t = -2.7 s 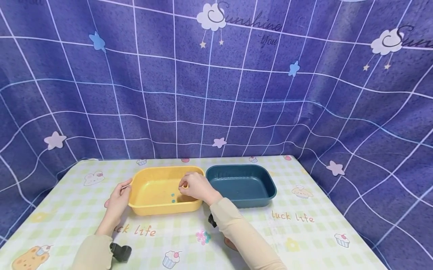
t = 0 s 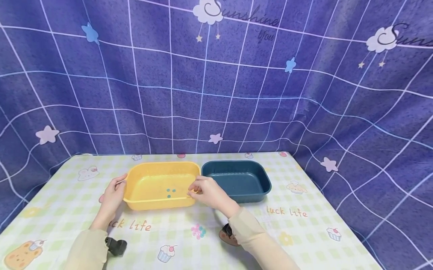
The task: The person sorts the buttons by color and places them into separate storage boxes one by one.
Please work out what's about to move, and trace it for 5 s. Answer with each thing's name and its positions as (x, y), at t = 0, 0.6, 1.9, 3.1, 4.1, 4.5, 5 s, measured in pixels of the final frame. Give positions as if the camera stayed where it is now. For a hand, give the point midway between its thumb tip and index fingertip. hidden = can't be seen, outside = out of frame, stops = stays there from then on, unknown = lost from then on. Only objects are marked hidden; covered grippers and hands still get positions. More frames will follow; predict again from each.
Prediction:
right hand: (184, 192) (188, 200) (195, 216) (199, 228) (200, 232) (201, 228) (200, 225)

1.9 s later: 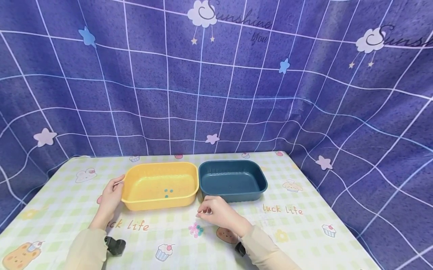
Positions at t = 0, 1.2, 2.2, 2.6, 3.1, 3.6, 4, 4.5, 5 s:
small teal button: (202, 229) (202, 229) (201, 229) (201, 227) (200, 223) (200, 218) (198, 211) (194, 201) (186, 194)
right hand: (193, 215) (196, 227) (197, 230) (198, 227) (197, 224) (197, 218) (195, 211) (190, 202) (183, 195)

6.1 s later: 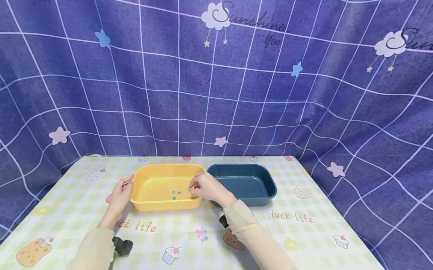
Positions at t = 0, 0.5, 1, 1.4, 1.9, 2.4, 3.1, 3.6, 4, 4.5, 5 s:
right hand: (186, 190) (183, 188) (180, 187) (181, 185) (179, 183) (181, 183) (181, 184) (187, 185) (188, 189) (190, 194) (192, 200)

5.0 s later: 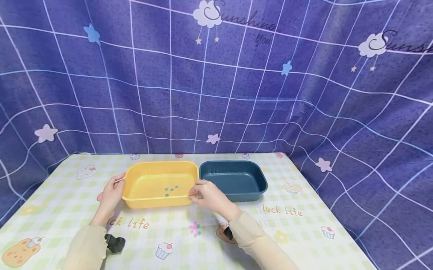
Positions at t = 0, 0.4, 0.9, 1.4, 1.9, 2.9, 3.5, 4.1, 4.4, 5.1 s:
right hand: (185, 197) (188, 200) (188, 209) (190, 216) (191, 221) (194, 227) stops

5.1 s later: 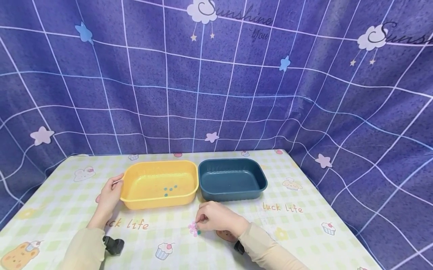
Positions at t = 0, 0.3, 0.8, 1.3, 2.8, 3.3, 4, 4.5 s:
small teal button: (196, 222) (195, 219) (193, 206) (189, 189) (178, 183) (174, 185) stops
right hand: (193, 224) (192, 220) (189, 207) (186, 192) (175, 183) (170, 184) stops

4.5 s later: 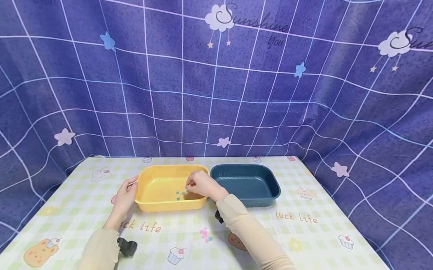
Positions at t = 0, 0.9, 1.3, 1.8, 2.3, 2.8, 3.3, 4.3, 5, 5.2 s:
right hand: (182, 187) (184, 186) (187, 187) (193, 192) (195, 198) (196, 205) (198, 214) (204, 226) (207, 233) (207, 235)

